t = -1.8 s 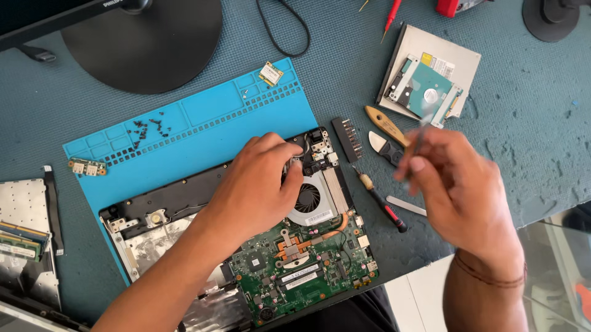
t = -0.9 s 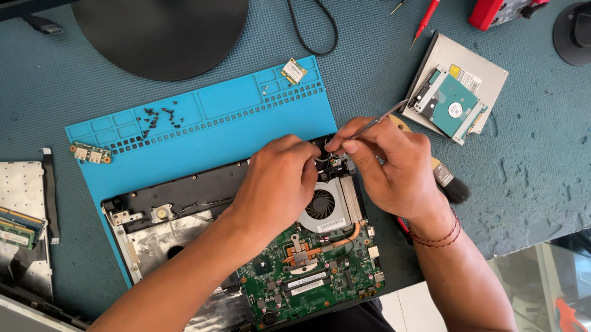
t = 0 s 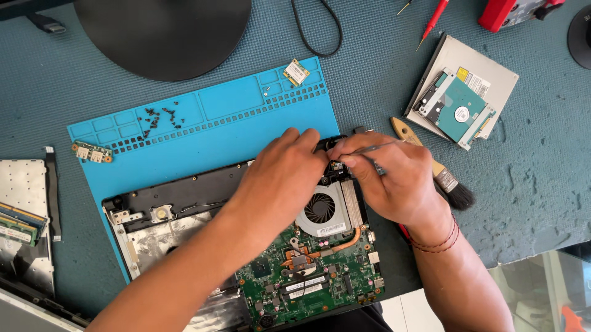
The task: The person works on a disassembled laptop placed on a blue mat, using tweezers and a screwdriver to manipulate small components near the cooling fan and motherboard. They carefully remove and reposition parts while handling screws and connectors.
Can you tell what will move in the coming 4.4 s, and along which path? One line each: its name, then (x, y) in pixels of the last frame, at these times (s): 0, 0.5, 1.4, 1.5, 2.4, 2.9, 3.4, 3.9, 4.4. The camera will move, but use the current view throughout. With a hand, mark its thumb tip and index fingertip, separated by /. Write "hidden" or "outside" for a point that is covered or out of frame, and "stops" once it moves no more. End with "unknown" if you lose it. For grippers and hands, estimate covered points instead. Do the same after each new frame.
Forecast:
thin metal pry tool: (368, 149) (372, 129) (379, 115) (378, 116) (378, 114) (384, 123) (386, 122) (398, 126) (391, 134)
thin grey laptop cable: (324, 160) (328, 158) (313, 169) (313, 169) (316, 166) (313, 165) (317, 162) (325, 158) (328, 159)
left hand: (306, 170)/(309, 171) (299, 169)/(308, 169) (302, 187)/(311, 167) (307, 185)/(312, 166) (301, 184)/(312, 171) (303, 189)/(308, 167) (296, 201)/(314, 165) (324, 180)/(318, 173) (322, 176)/(326, 178)
right hand: (349, 159)/(362, 162) (351, 146)/(347, 138) (359, 138)/(352, 124) (358, 137)/(352, 123) (356, 136)/(351, 123) (366, 136)/(365, 126) (363, 139)/(361, 130) (371, 140)/(372, 129) (365, 149)/(365, 139)

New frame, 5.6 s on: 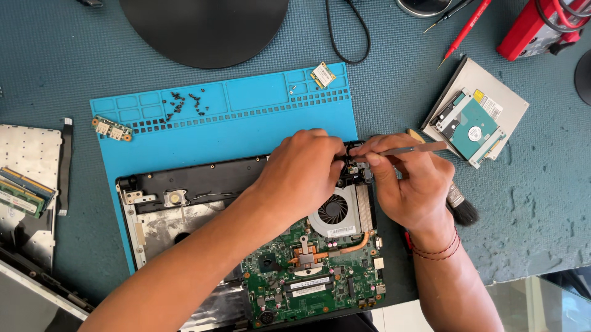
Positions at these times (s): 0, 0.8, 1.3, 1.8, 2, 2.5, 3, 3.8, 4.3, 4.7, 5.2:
thin metal pry tool: (399, 151) (392, 158) (399, 160) (404, 152) (408, 153) (402, 152) (399, 156) (402, 158) (394, 167) (398, 163) (404, 160)
left hand: (334, 160)/(334, 170) (333, 151)/(335, 158) (344, 163)/(343, 158) (339, 167)/(343, 159) (339, 167)/(344, 160) (340, 169)/(344, 159) (341, 171)/(345, 159) (340, 173)/(337, 163) (330, 180)/(336, 160) (322, 178)/(316, 176) (326, 177)/(324, 181)
right hand: (368, 149)/(373, 148) (361, 152)/(367, 150) (368, 155)/(375, 154) (375, 151)/(384, 149) (381, 152)/(389, 150) (371, 151)/(379, 149) (371, 154)/(379, 152) (373, 157)/(376, 151) (362, 159)/(362, 160) (366, 157)/(367, 157) (370, 156)/(374, 154)

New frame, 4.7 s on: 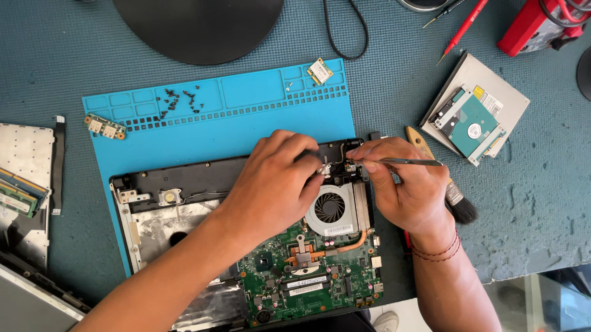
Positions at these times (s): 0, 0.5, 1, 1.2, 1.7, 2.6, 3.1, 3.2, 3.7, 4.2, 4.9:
thin metal pry tool: (395, 161) (402, 157) stops
left hand: (319, 176)/(313, 174) (323, 175)/(321, 179) (311, 171)/(328, 164) (298, 183)/(311, 172) (294, 184)/(303, 171) (291, 197)/(302, 185) (299, 191)/(321, 176) (299, 191)/(322, 179) (304, 188)/(322, 174) (292, 200)/(309, 181) (301, 178)/(306, 182)
right hand: (363, 155)/(364, 155) (367, 154)/(371, 152) (367, 153)/(371, 151) (369, 154)/(372, 152) (376, 154)/(378, 152) stops

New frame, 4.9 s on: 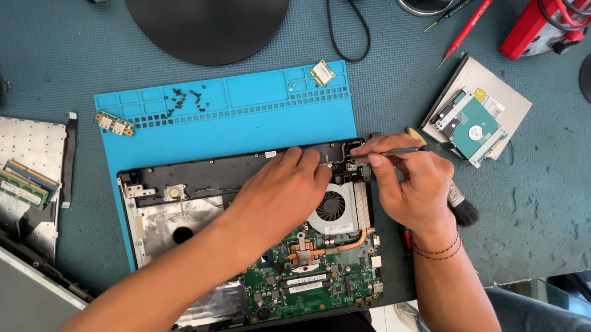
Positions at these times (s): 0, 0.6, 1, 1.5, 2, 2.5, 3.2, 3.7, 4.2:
thin metal pry tool: (402, 151) (401, 152) (400, 153) (388, 166) (382, 174) (382, 176) (389, 167) stops
left hand: (302, 176)/(306, 179) (303, 185)/(320, 181) (297, 177)/(321, 181) (298, 178)/(320, 183) (297, 173)/(318, 180) (297, 177)/(315, 183) (304, 187)/(308, 188) (288, 196)/(302, 197) (282, 196)/(299, 201)
right hand: (374, 153)/(378, 149) (375, 153)/(378, 149) (374, 154)/(378, 150) (356, 168)/(358, 164) (345, 173)/(347, 171) (347, 174)/(350, 174) (351, 168)/(354, 166) stops

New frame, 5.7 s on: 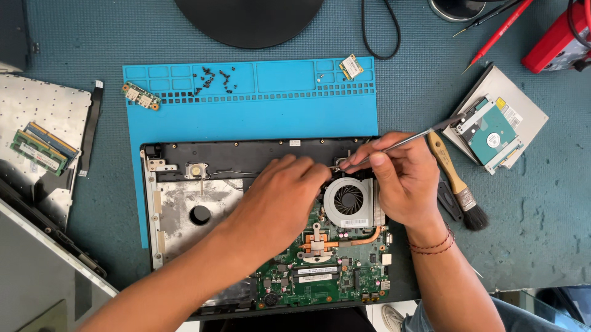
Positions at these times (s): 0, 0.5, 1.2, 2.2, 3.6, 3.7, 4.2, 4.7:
thin metal pry tool: (403, 142) (403, 142) (397, 139) (458, 135) (417, 158) (418, 164) (422, 164) (419, 175)
thin grey laptop cable: (341, 160) (338, 162) (337, 162) (354, 159) (356, 154) stops
left hand: (313, 188)/(321, 186) (301, 200)/(316, 184) (306, 196)/(325, 183) (308, 182)/(316, 164) (330, 169)/(341, 169) (331, 169)/(341, 167) (329, 167)/(342, 171) (334, 163)/(340, 175)
right hand: (376, 155)/(375, 147) (376, 153)/(376, 145) (377, 148)/(378, 138) (432, 143)/(434, 126) (386, 161)/(385, 149) (382, 164)/(380, 156) (391, 167)/(387, 159) (382, 174)/(381, 166)

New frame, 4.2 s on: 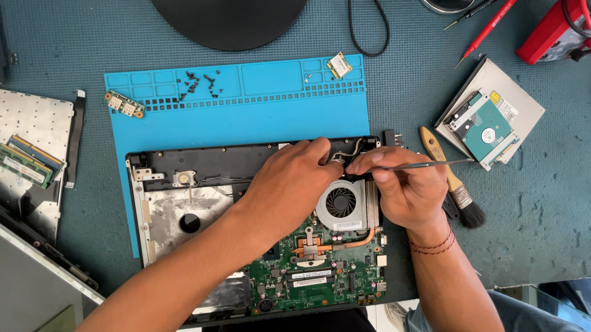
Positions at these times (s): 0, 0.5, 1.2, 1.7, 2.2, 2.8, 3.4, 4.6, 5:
thin metal pry tool: (410, 166) (407, 177) (408, 182) (412, 186) (408, 189) (405, 203) (399, 217) (434, 171) (396, 179)
left hand: (318, 170)/(332, 173) (323, 166)/(330, 177) (318, 166)/(329, 168) (317, 168)/(331, 180) (324, 169)/(331, 181) (320, 168)/(326, 174) (330, 170)/(321, 180) (274, 205)/(301, 199) (281, 203)/(305, 197)
right hand: (379, 169)/(375, 161) (369, 177)/(368, 169) (371, 178)/(370, 172) (373, 181)/(372, 175) (371, 181)/(370, 180) (365, 189)/(363, 191) (359, 191)/(357, 201) (403, 175)/(406, 165) (369, 184)/(366, 175)

